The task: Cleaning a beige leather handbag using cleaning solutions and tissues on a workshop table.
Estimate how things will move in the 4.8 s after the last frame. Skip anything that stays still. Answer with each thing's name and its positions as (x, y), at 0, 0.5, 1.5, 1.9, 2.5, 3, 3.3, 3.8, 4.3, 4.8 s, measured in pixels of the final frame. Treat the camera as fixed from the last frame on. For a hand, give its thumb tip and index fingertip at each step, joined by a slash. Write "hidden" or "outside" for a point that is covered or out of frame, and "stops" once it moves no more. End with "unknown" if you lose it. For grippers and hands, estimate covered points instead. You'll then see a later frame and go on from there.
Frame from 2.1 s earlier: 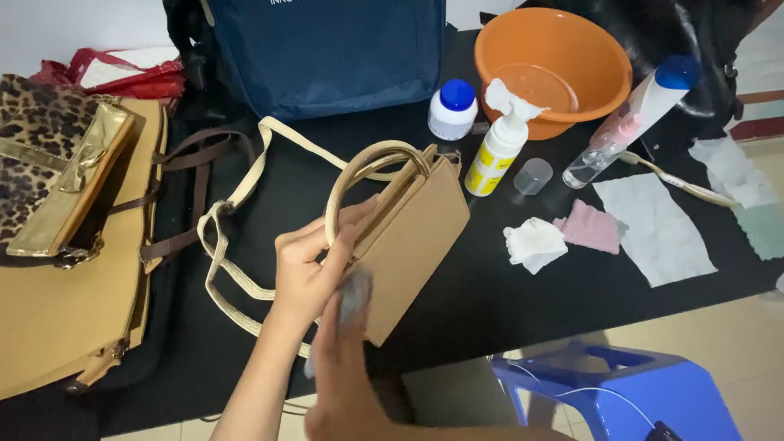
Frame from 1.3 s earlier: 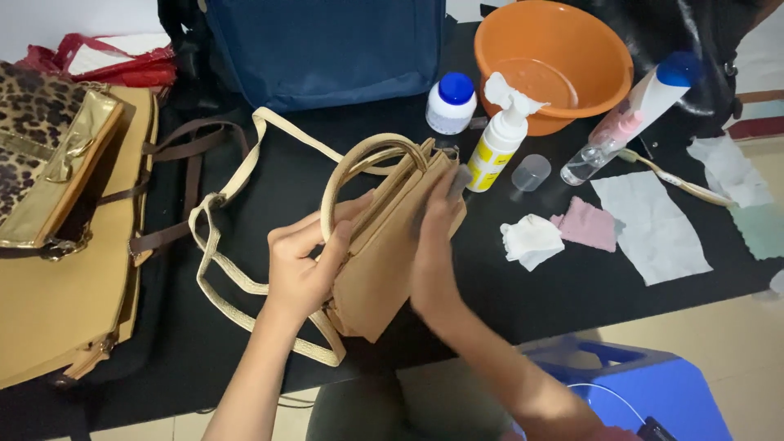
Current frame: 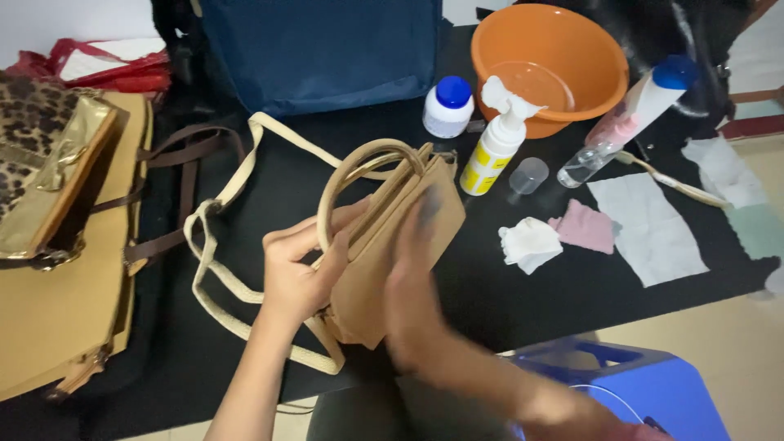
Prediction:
beige leather handbag: (390, 241) (389, 244) (386, 250) (389, 245) (384, 250) (381, 247) (383, 247) (384, 249) (383, 238) (365, 233)
small grey cloth: (428, 209) (452, 169) (447, 175) (397, 260) (411, 250) (422, 261) (483, 201) (464, 217) (380, 294) (319, 235)
left hand: (343, 228)/(363, 209) (343, 223)/(365, 215) (345, 225)/(360, 249) (340, 229)/(364, 212) (341, 229)/(364, 228) (341, 227)/(362, 223) (344, 224)/(365, 240) (342, 230)/(363, 230) (328, 225)/(350, 222) (297, 189)/(328, 170)
right hand: (395, 264)/(422, 202) (415, 207)/(445, 165) (423, 237)/(431, 175) (367, 327)/(389, 245) (388, 278)/(403, 223) (412, 266)/(429, 241) (468, 211)/(477, 188) (449, 232)/(457, 207) (344, 391)/(358, 300) (327, 340)/(289, 264)

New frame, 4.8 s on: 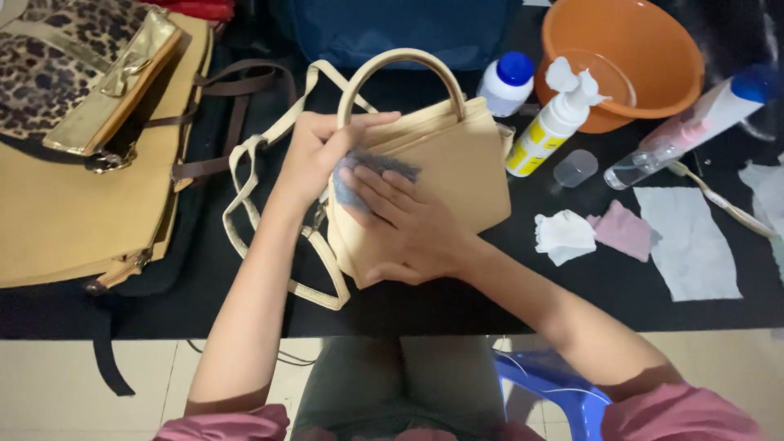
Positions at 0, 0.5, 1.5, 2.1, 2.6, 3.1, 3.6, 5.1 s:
beige leather handbag: (419, 184) (410, 177) (406, 176) (406, 175) (414, 175) (409, 174) stops
small grey cloth: (370, 180) (350, 234) (430, 178) (501, 162) (385, 249) (507, 173) (375, 232) (338, 176)
left hand: (363, 126)/(394, 114) (351, 117)/(377, 105) (341, 114)/(372, 100) (343, 123)/(366, 103) (345, 122)/(367, 105) (342, 121)/(365, 102) (343, 111)/(372, 99) (339, 108)/(362, 96)
right hand: (360, 283)/(336, 203) (371, 306)/(333, 262) (408, 251)/(398, 195) (459, 224)/(472, 163) (368, 352)/(356, 270) (477, 231)/(492, 177) (343, 324)/(345, 239) (326, 272)/(307, 207)

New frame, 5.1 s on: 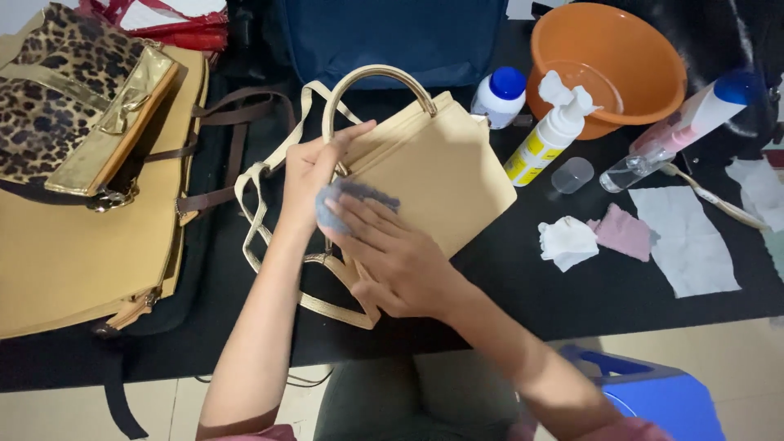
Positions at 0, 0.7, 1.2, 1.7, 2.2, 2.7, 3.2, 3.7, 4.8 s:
small grey cloth: (352, 205) (324, 214) (402, 289) (361, 176) (426, 268) (459, 209) (494, 198) (392, 227) (362, 232)
right hand: (348, 302)/(322, 238) (376, 268)/(334, 243) (442, 340)/(406, 320) (403, 233)/(358, 209) (464, 326)/(423, 299) (447, 276)/(428, 225) (495, 257)/(482, 216) (375, 307)/(361, 246) (351, 320)/(334, 255)

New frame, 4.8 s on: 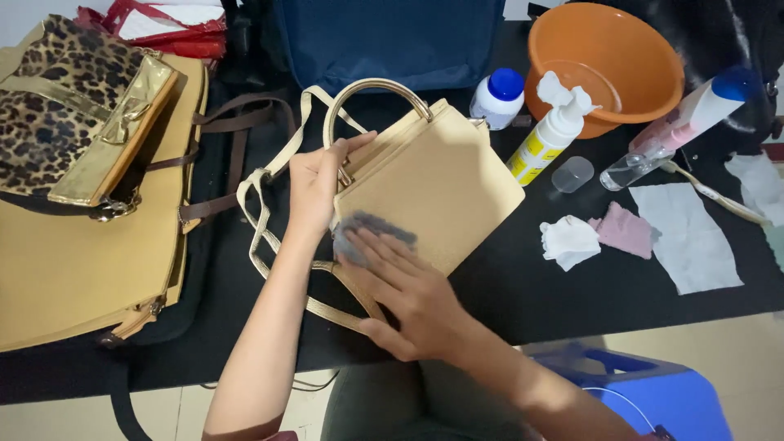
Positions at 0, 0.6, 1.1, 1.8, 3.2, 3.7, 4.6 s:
small grey cloth: (368, 238) (427, 190) (505, 175) (508, 159) (497, 136) (398, 250) (485, 203)
left hand: (347, 139)/(371, 132) (344, 142)/(371, 138) (352, 140)/(375, 135) (354, 145)/(377, 137) (353, 149)/(379, 138) (349, 144)/(380, 143) (359, 139)/(381, 147)
right hand: (358, 327)/(339, 261) (411, 265)/(396, 207) (506, 238)/(499, 196) (500, 218)/(489, 174) (496, 177)/(495, 137) (393, 323)/(376, 265) (487, 258)/(474, 215)

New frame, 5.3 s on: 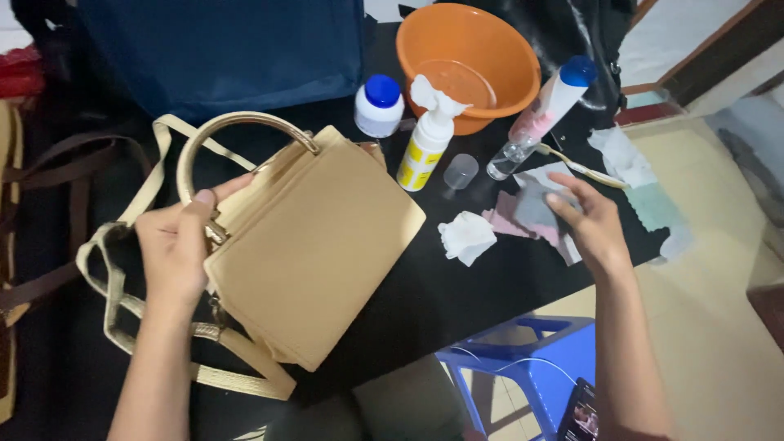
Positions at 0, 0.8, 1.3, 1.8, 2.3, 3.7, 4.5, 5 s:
beige leather handbag: (309, 243) (308, 239) (311, 241) (311, 241) (314, 242) (269, 210) (262, 208) (259, 207)
small grey cloth: (539, 206) (517, 212) (502, 234) (528, 202) (536, 215) stops
small white wet tissue: (435, 97) (435, 97) (435, 97) (435, 97) (435, 97) (446, 50) (434, 72) (442, 61)
left hand: (210, 194)/(241, 183) (206, 194)/(240, 225) (207, 193)/(237, 230) (206, 190)/(242, 185) (204, 198)/(233, 184) (189, 199)/(216, 184) stops
right hand: (544, 197)/(547, 178) (520, 204)/(526, 200) (515, 241)/(520, 233) (527, 208)/(538, 186) (470, 229)/(473, 199) (447, 50)/(472, 48) (432, 50)/(433, 63) (439, 57)/(429, 61)

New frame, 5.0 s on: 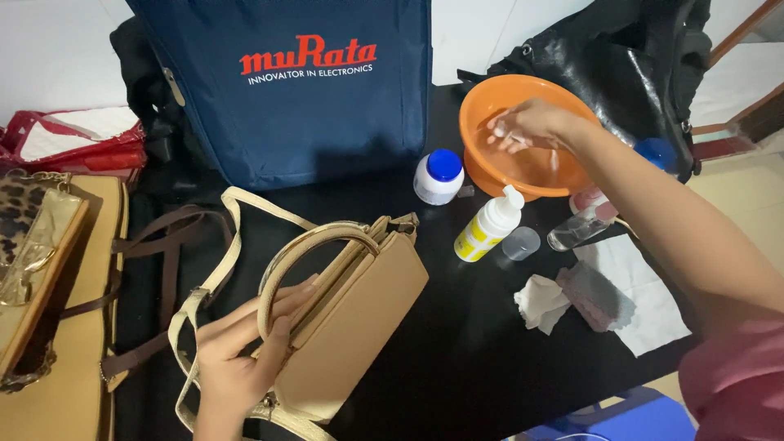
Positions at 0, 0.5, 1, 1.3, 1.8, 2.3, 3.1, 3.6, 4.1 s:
beige leather handbag: (343, 318) (344, 318) (343, 317) (345, 317) (342, 323) (344, 331) (345, 344) stops
small white wet tissue: (503, 132) (521, 130) hidden hidden hidden hidden (581, 124) (402, 424) outside
left hand: (282, 311)/(310, 293) (283, 312)/(310, 295) (284, 311)/(309, 295) (284, 312)/(309, 295) (282, 317)/(306, 300) (285, 320)/(309, 304) (192, 430)/(91, 377) (395, 416)/(377, 384) (369, 428)/(370, 425)
right hand: (502, 131)/(491, 133) (501, 80)/(523, 112) (525, 69)/(543, 88) (534, 64)/(549, 82) outside/(594, 23) outside/(595, 36) (574, 146)/(546, 78) (402, 414)/(401, 386) outside/(399, 436)

